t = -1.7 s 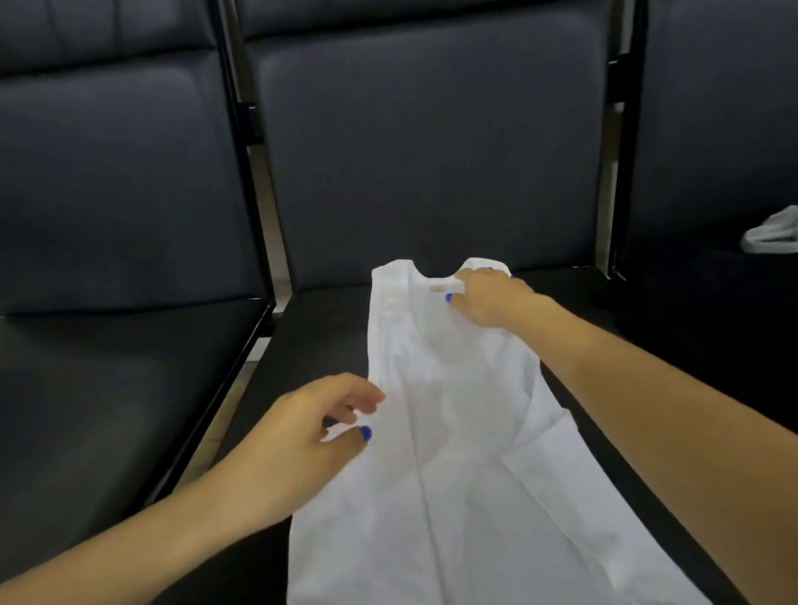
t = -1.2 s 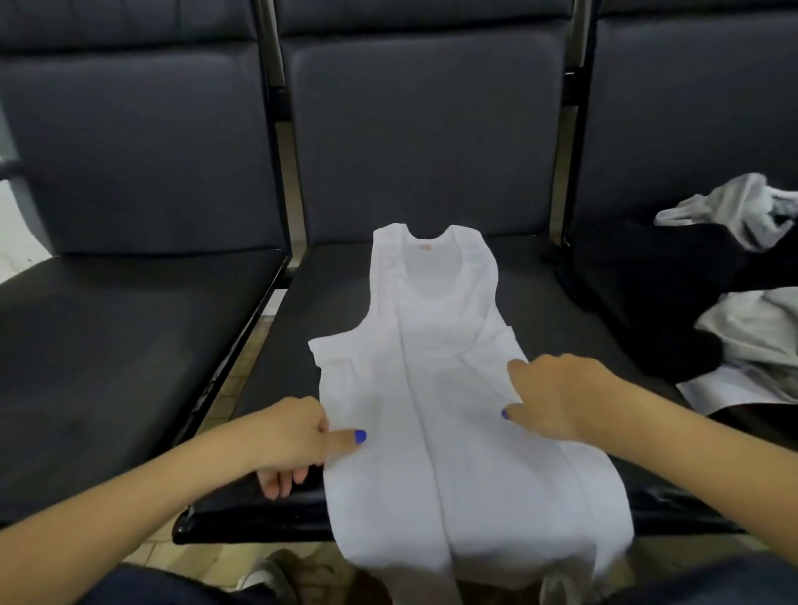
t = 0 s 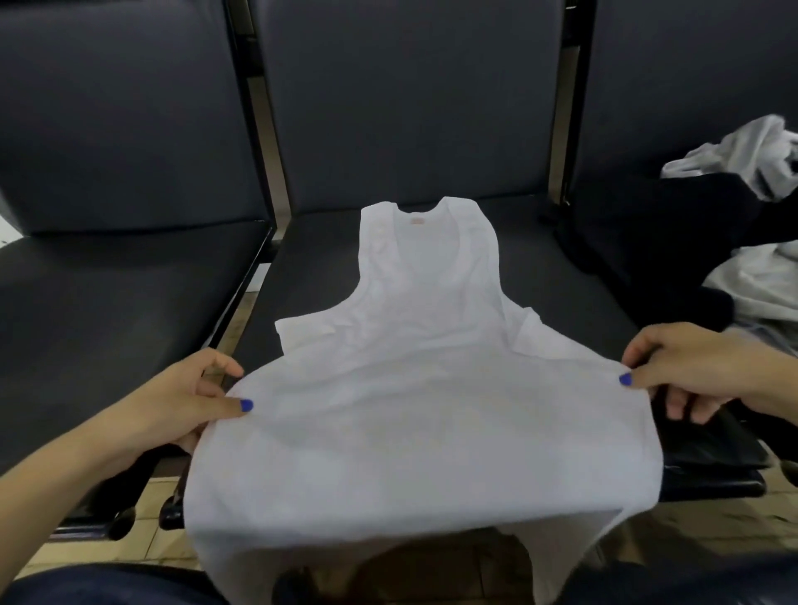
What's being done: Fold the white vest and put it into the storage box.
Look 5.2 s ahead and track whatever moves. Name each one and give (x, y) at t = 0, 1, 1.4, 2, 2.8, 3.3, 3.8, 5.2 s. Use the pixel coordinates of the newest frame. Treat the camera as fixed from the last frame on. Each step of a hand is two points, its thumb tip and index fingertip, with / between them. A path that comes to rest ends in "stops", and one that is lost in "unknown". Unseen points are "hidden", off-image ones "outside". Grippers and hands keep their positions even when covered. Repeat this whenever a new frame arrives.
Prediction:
white vest: (430, 399) (433, 383) (434, 388) (428, 385) (428, 385) (428, 385) (435, 354) (451, 350)
left hand: (262, 402)/(249, 375) (318, 375)/(325, 349) unknown
right hand: (622, 385)/(625, 373) (574, 330)/(590, 306) (582, 478)/(533, 379) (699, 435)/(616, 362) (518, 339)/(535, 297) (504, 262)/(506, 248) (471, 205)/(458, 194) (593, 179)/(594, 176)

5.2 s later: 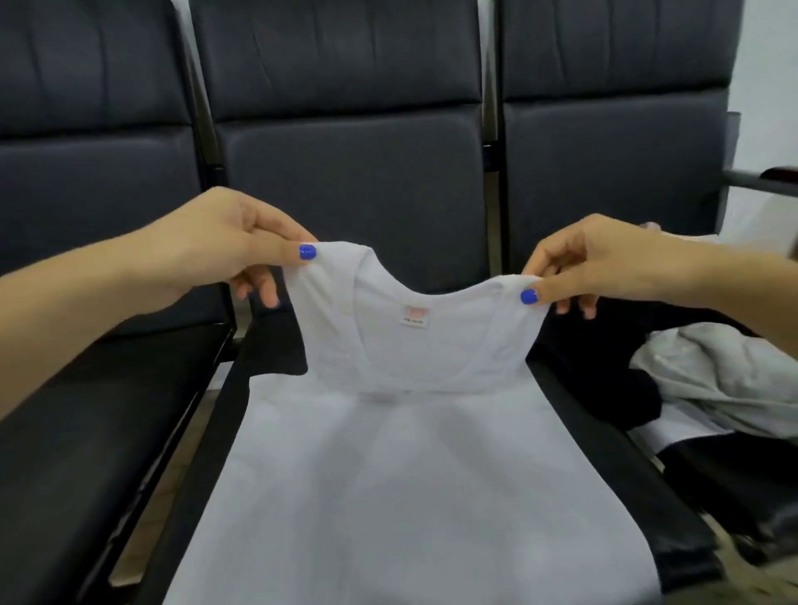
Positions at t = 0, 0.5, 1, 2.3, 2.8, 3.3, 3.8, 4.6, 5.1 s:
white vest: (411, 468) (412, 560) (402, 545) (406, 490) (403, 500) (394, 449) (379, 384) (387, 415) (384, 417)
left hand: (332, 255)/(328, 256) (305, 535)/(311, 491) (258, 533)/(249, 544) (240, 379)/(242, 369) (237, 395)/(249, 386) (228, 332)/(239, 321) (164, 236)/(143, 209) (217, 472)/(226, 441) (211, 457)/(225, 425)
right hand: (517, 298)/(517, 295) (539, 485)/(545, 483) (511, 595)/(500, 588) (525, 342)/(538, 346) (535, 379)/(518, 369) (537, 340)/(543, 340) (563, 234)/(550, 231) (536, 446)/(558, 424) (525, 429)/(544, 413)

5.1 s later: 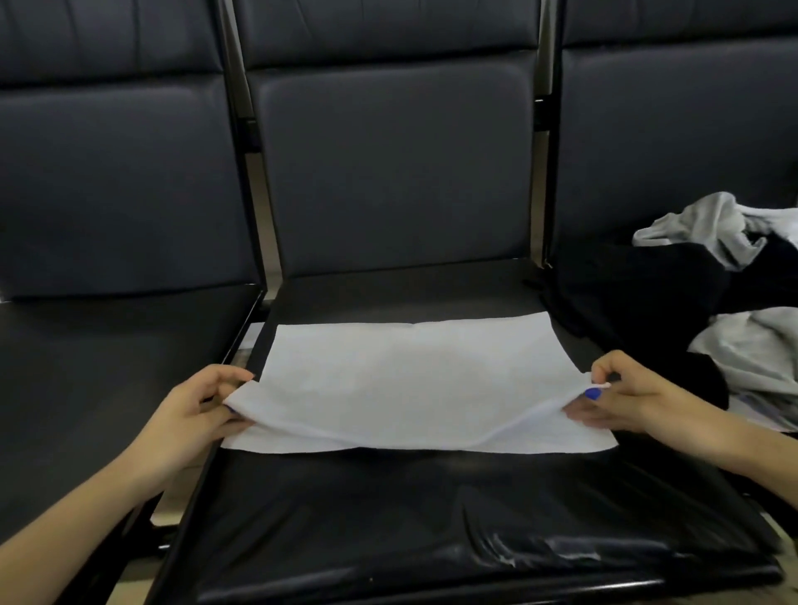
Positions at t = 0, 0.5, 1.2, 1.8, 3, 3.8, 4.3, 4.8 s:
white vest: (418, 387) (428, 413) (428, 418) (424, 419) (443, 419) (379, 464) (353, 452) (346, 446)
left hand: (243, 413)/(257, 383) (210, 430)/(258, 402) (224, 461)/(245, 465) (364, 385)/(368, 357) (451, 447)/(438, 409) (295, 370)/(328, 401) (299, 370)/(338, 407) (281, 391)/(281, 387)
right hand: (573, 410)/(590, 394) (610, 380)/(622, 380) (662, 490)/(654, 462) (469, 381)/(480, 344) (580, 367)/(595, 387) (366, 369)/(377, 364) (272, 456)/(268, 446) (311, 465)/(291, 442)

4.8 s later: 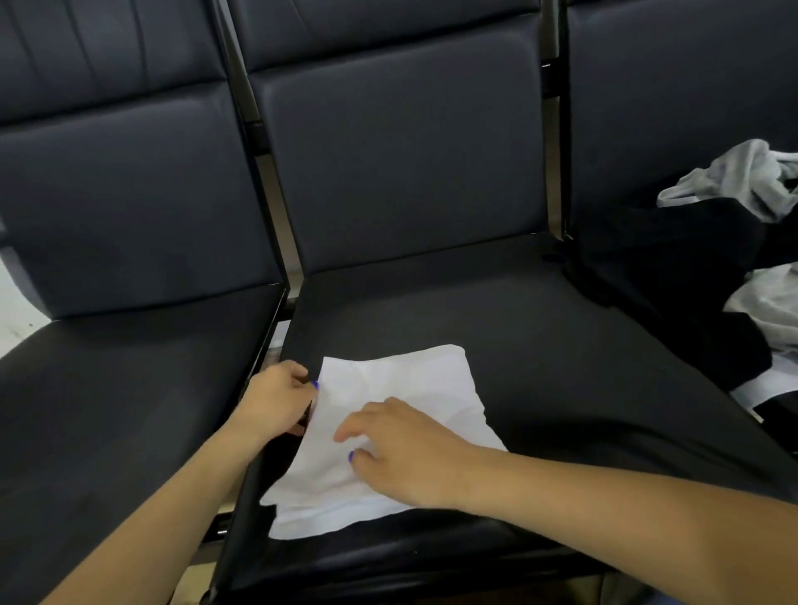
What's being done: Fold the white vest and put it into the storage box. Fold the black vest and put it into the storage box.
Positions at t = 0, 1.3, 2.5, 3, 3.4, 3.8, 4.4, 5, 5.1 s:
white vest: (380, 430) (457, 345) outside outside outside outside hidden hidden hidden
black vest: (667, 274) (667, 274) (667, 274) (667, 274) (667, 274) (667, 274) (667, 274) (649, 249) (647, 250)
left hand: (314, 382)/(313, 379) (425, 275)/(459, 293) outside/(721, 465) (797, 542)/(777, 551) (790, 544)/(773, 548) outside (542, 348)/(557, 361) (482, 384)/(494, 392) (485, 384)/(496, 392)
right hand: (350, 449)/(329, 428) (468, 577)/(428, 466) unknown

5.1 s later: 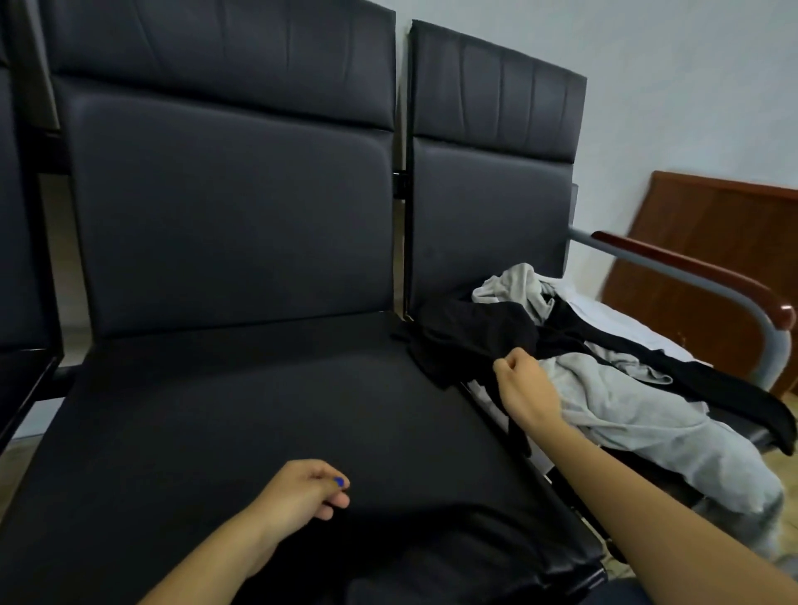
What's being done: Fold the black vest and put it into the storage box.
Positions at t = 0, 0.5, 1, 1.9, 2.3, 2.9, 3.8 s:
black vest: (474, 339) (423, 379) (362, 390) (189, 564) outside outside (373, 562)
left hand: (339, 477)/(350, 485) (277, 383)/(341, 414) (268, 384)/(277, 369) (234, 453)/(232, 443) (282, 588)/outside (317, 522)/(308, 545) (342, 427)/(347, 422)
right hand: (501, 362)/(503, 375) (334, 427)/(344, 435) (379, 415)/(370, 382) (303, 549)/(260, 571) (418, 485)/(408, 513) (384, 471)/(428, 405) (372, 416)/(354, 374)

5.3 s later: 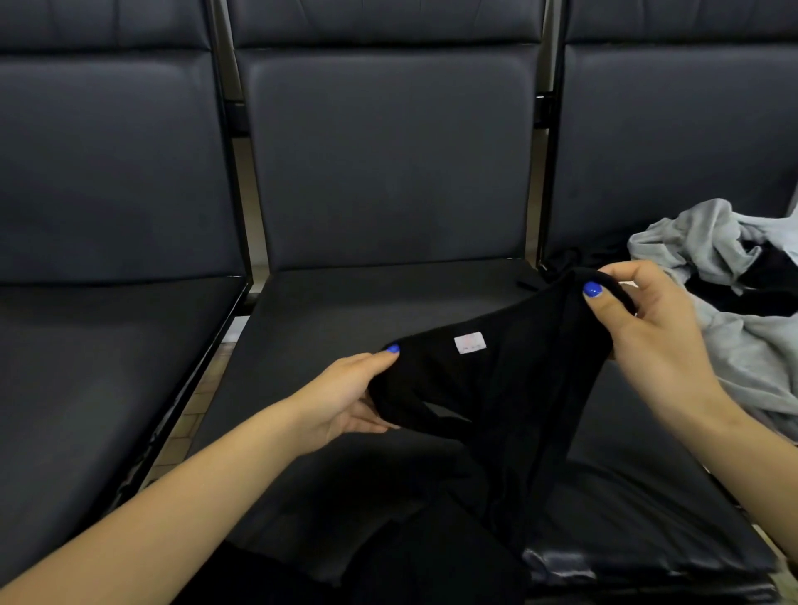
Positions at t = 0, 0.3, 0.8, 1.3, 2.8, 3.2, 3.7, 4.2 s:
black vest: (493, 474) (491, 488) (485, 497) (485, 498) outside outside (434, 473) (408, 375)
left hand: (400, 353)/(409, 378) (398, 351)/(397, 366) (419, 413)/(424, 357) (438, 404)/(430, 404) (258, 368)/(319, 351) (144, 423)/(256, 277) (269, 239)/(286, 242) (321, 232)/(333, 229)
right hand: (581, 282)/(583, 279) (580, 282)/(582, 282) (524, 341)/(522, 331) (542, 339)/(536, 331) (710, 471)/(606, 387) (674, 423)/(654, 392) (526, 255)/(518, 254) (452, 236)/(456, 237)

